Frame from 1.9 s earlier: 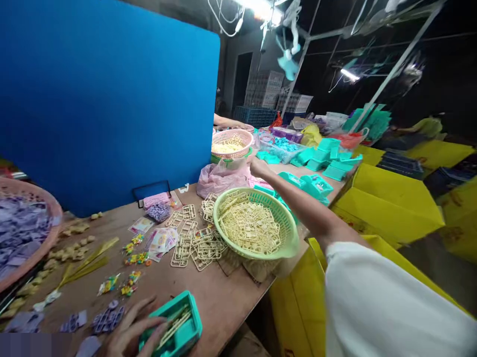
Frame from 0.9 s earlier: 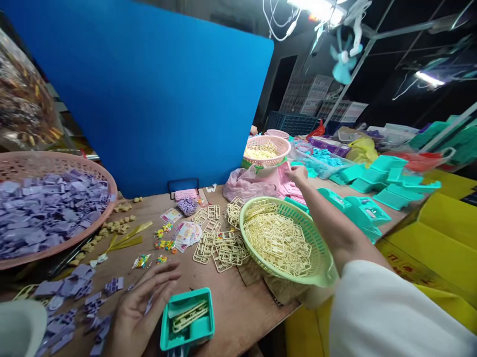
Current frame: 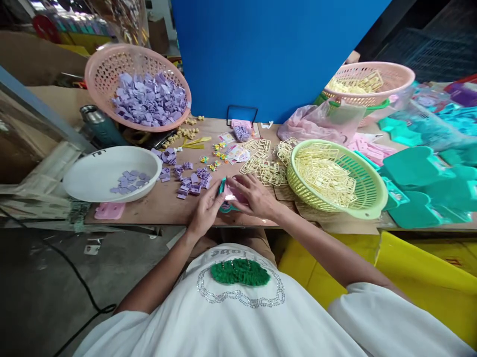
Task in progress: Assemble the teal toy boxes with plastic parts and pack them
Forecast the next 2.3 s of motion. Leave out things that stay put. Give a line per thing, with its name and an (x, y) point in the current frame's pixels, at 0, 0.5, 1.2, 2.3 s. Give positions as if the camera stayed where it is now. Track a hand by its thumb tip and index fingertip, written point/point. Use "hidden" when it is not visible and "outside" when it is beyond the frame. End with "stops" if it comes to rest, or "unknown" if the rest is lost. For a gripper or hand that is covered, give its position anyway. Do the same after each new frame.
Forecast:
left hand: (225, 191)/(224, 178) (225, 195)/(224, 181) (224, 192)/(224, 178) (235, 192)/(231, 185)
right hand: (230, 201)/(225, 177) (231, 198)/(226, 176) (230, 197)/(223, 177) (248, 184)/(247, 193)

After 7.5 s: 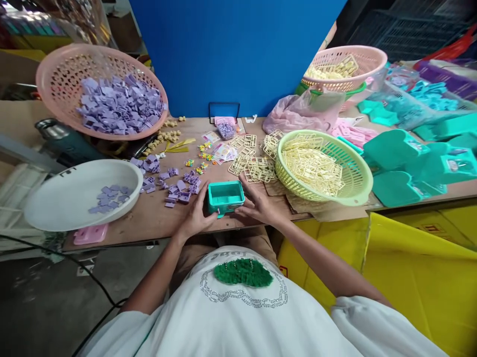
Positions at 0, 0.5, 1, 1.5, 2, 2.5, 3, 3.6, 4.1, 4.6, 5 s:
teal toy box: (226, 196) (226, 197) (225, 199) (222, 198) (211, 198) (220, 200) (223, 199) stops
small purple plastic door piece: hidden hidden hidden hidden (181, 190) (217, 177) (213, 190) (214, 192) stops
left hand: (217, 210)/(208, 181) (222, 212)/(210, 183) (219, 219)/(207, 184) (203, 195)/(203, 186) (176, 195)/(183, 193) (207, 196)/(205, 181) (220, 207)/(211, 185) (220, 207)/(213, 192) (222, 208)/(210, 196) stops
right hand: (237, 209)/(240, 174) (240, 160)/(238, 150) (221, 157)/(223, 152) (215, 180)/(214, 183) (197, 182)/(194, 180) (214, 186)/(212, 171) (213, 194)/(207, 187) (214, 193)/(209, 191) (213, 192)/(211, 195) stops

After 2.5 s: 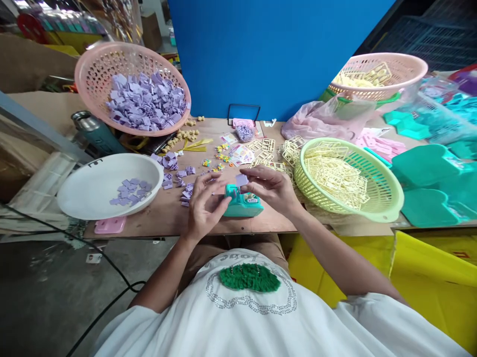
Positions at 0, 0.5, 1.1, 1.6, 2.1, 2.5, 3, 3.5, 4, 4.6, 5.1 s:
small purple plastic door piece: (242, 180) (233, 193) (235, 195) (233, 195) (235, 195) (236, 196) (235, 195) (234, 193) (232, 195) stops
left hand: (229, 198)/(229, 183) (239, 210)/(230, 187) (239, 210)/(231, 194) (240, 212)/(228, 198) (241, 212)/(227, 199) (241, 212)/(228, 197) (238, 212)/(232, 198) (232, 211)/(233, 184) stops
right hand: (240, 189)/(236, 173) (234, 196)/(226, 189) (236, 196)/(229, 193) (234, 195)/(230, 197) (232, 194)/(230, 195) (235, 195)/(232, 196) (239, 198)/(228, 196) (240, 193)/(229, 192) (234, 195)/(229, 199) (238, 194)/(234, 203) (234, 197)/(227, 201)

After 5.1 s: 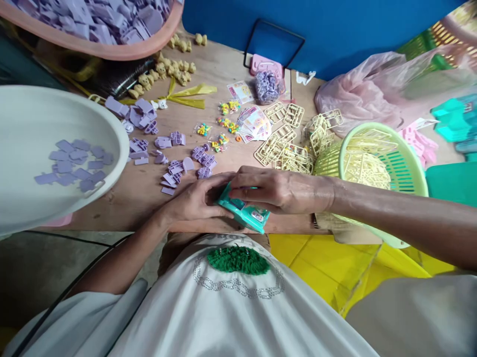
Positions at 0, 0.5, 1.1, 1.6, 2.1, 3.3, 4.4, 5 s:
teal toy box: (244, 209) (252, 204) (259, 211) (264, 221) (264, 223) (259, 202) (265, 204) (260, 204)
small purple plastic door piece: (236, 202) (248, 200) (256, 211) (259, 222) (257, 245) (250, 208) (254, 211) (251, 207)
left hand: (232, 216)/(242, 178) (239, 221)/(238, 176) (246, 227)/(235, 184) (255, 240)/(239, 191) (256, 253)/(242, 225) (238, 207)/(233, 198) (251, 210)/(250, 210) (248, 207)/(240, 198)
right hand: (242, 208)/(228, 206) (262, 205)/(249, 184) (257, 222)/(257, 196) (259, 236)/(259, 214) (261, 254)/(280, 216) (251, 223)/(255, 207) (255, 223)/(253, 207) (256, 220)/(260, 194)

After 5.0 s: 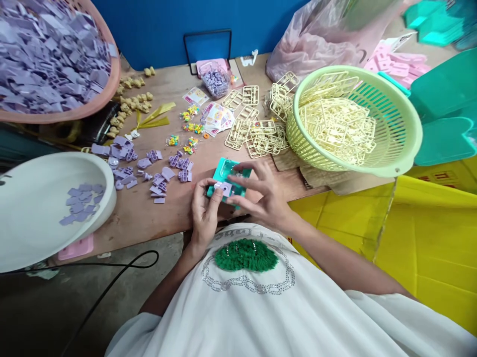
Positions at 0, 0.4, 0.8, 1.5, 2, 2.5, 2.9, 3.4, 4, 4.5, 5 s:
teal toy box: (230, 182) (240, 185) (236, 191) (237, 187) (231, 178) (225, 175) (236, 181) (237, 176) (229, 177) (225, 177) (222, 176)
small purple plastic door piece: (223, 188) (237, 194) (234, 211) (231, 198) (223, 180) (220, 179) (256, 192) (253, 191) (233, 188) (221, 190) (216, 191)
left hand: (219, 189)/(216, 184) (230, 188)/(231, 186) (239, 218)/(223, 181) (221, 191)/(221, 175) (217, 174)/(215, 170) (209, 177)/(206, 172) (235, 205)/(232, 192) (241, 194)/(244, 190) (228, 192)/(232, 187) (217, 195)/(224, 193) (219, 196)/(221, 196)
right hand: (227, 197)/(226, 175) (233, 189)/(229, 157) (239, 220)/(241, 159) (236, 203)/(240, 161) (223, 181)/(234, 170) (223, 191)/(227, 165) (255, 198)/(251, 185) (251, 199)/(248, 184) (238, 198)/(229, 182) (228, 200)/(215, 185) (225, 197)/(209, 184)

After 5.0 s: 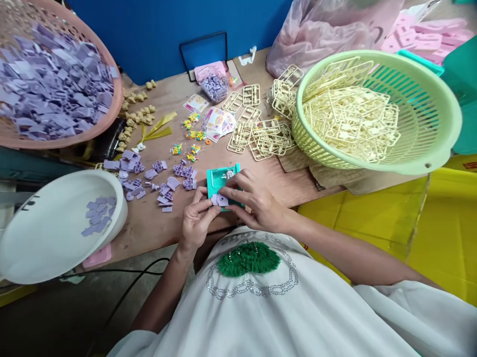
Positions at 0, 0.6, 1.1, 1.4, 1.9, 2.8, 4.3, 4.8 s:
small purple plastic door piece: (219, 200) (221, 200) (223, 200) (229, 200) (245, 164) (233, 184) (222, 194) (221, 194)
left hand: (222, 205)/(225, 204) (221, 206)/(225, 200) (226, 206)/(227, 199) (229, 205)/(232, 199) (229, 208)/(231, 196) (228, 199)/(228, 192) (228, 206)/(215, 177) (228, 207)/(221, 180)
right hand: (228, 207)/(211, 195) (229, 209)/(215, 197) (229, 210)/(217, 195) (233, 208)/(223, 194) (244, 171)/(235, 172) (235, 195)/(231, 179) (222, 204)/(217, 193) (220, 203)/(217, 194)

